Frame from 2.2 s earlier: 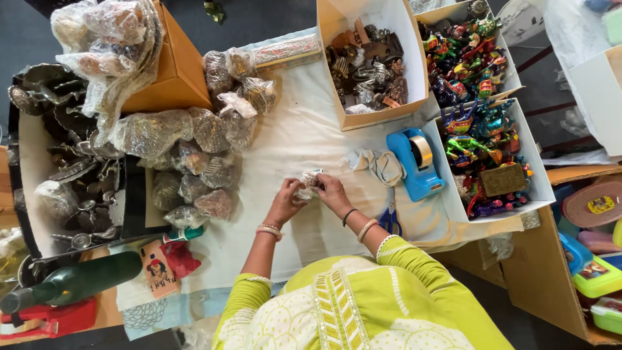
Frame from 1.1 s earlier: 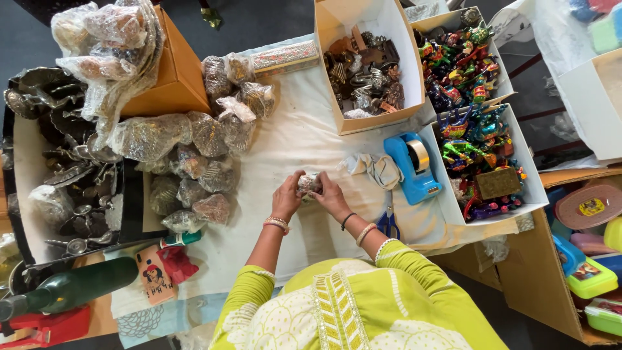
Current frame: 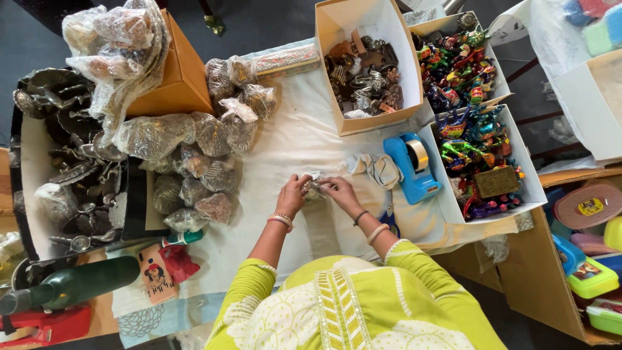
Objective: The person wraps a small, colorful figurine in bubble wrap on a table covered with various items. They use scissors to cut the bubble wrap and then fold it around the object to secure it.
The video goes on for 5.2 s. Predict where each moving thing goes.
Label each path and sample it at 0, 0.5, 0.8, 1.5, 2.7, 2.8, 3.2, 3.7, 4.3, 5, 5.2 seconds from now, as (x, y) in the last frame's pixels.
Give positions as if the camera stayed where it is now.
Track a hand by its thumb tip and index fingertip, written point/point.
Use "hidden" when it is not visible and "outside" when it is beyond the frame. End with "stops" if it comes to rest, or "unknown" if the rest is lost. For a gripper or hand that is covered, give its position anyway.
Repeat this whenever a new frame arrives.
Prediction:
right hand: (324, 188)/(320, 181) (440, 176)/(442, 172) (431, 175)/(435, 174) (439, 186)/(447, 180) (323, 195)/(326, 191) (315, 192)/(317, 187) (313, 190)/(314, 181) (315, 192)/(321, 184) (320, 190)/(320, 184) (316, 183)/(317, 176) (314, 181)/(316, 168)

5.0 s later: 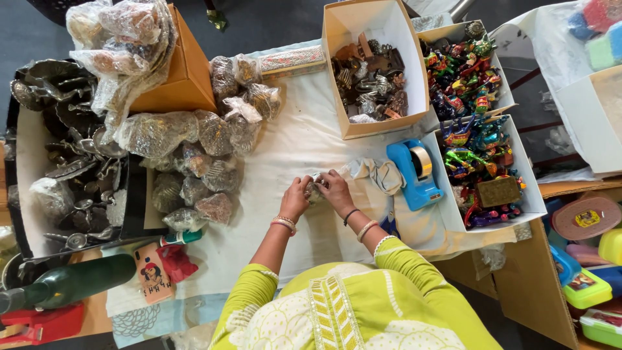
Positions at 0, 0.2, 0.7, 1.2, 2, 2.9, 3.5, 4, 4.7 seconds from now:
right hand: (317, 185)/(318, 178) (316, 183)/(318, 170) (315, 185)/(314, 177) (317, 184)/(314, 177) (320, 192)/(321, 188) (322, 189)/(323, 187) (323, 186)/(325, 185) (309, 194)/(310, 187) (319, 191)/(318, 187)

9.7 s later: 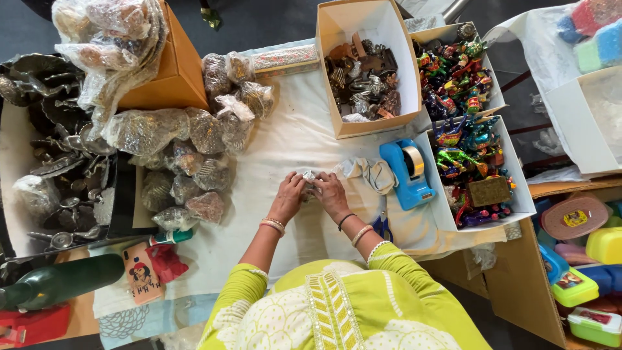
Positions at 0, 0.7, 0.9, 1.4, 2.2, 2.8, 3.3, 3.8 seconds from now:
right hand: (312, 191)/(307, 180) (325, 181)/(321, 173) (373, 176)/(373, 167) (424, 185)/(430, 185) (427, 194)/(432, 193) (407, 222)/(410, 221) (337, 196)/(341, 195) (308, 187)/(312, 187)

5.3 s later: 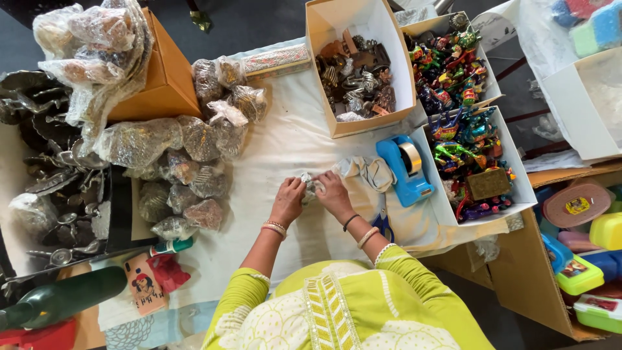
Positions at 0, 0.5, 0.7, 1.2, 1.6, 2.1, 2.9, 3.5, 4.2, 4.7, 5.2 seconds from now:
small colorful figurine in bubble wrap: (307, 187) (302, 188) (303, 187) (305, 187) (314, 190) (314, 192) (197, 192) (157, 186) stops
left hand: (300, 196)/(305, 188) (301, 192)/(295, 178) (303, 194)/(296, 176) (302, 195)/(300, 180) (300, 187)/(307, 189) (306, 192)/(309, 186) (198, 202)/(191, 197) (152, 192)/(151, 187) (189, 213)/(169, 213) (305, 292)/(299, 280) unknown
right hand: (318, 191)/(313, 184) (314, 196)/(305, 181) (313, 194)/(304, 181) (310, 210)/(305, 188) (325, 185)/(313, 188) (324, 183)/(315, 189) (325, 195)/(328, 184) (326, 196)/(328, 184) (328, 195)/(331, 184) stops

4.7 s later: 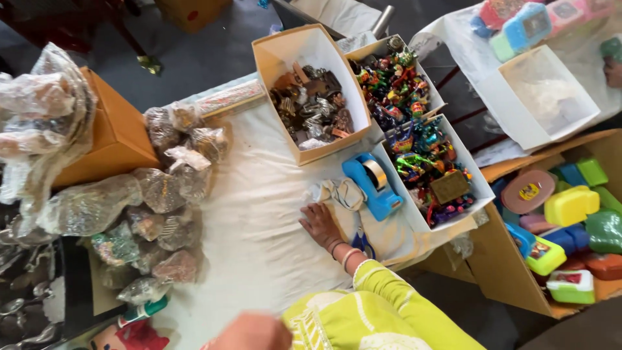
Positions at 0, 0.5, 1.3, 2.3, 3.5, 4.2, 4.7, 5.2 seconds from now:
green painted figurine: hidden hidden hidden hidden hidden hidden (406, 111) (439, 82)
right hand: (301, 221)/(302, 210) (302, 222)/(303, 211) (303, 222)/(307, 209) (406, 96)/(408, 96) (374, 91)/(375, 79) (410, 107)/(411, 100) (396, 126)/(400, 105) (433, 82)/(428, 86)

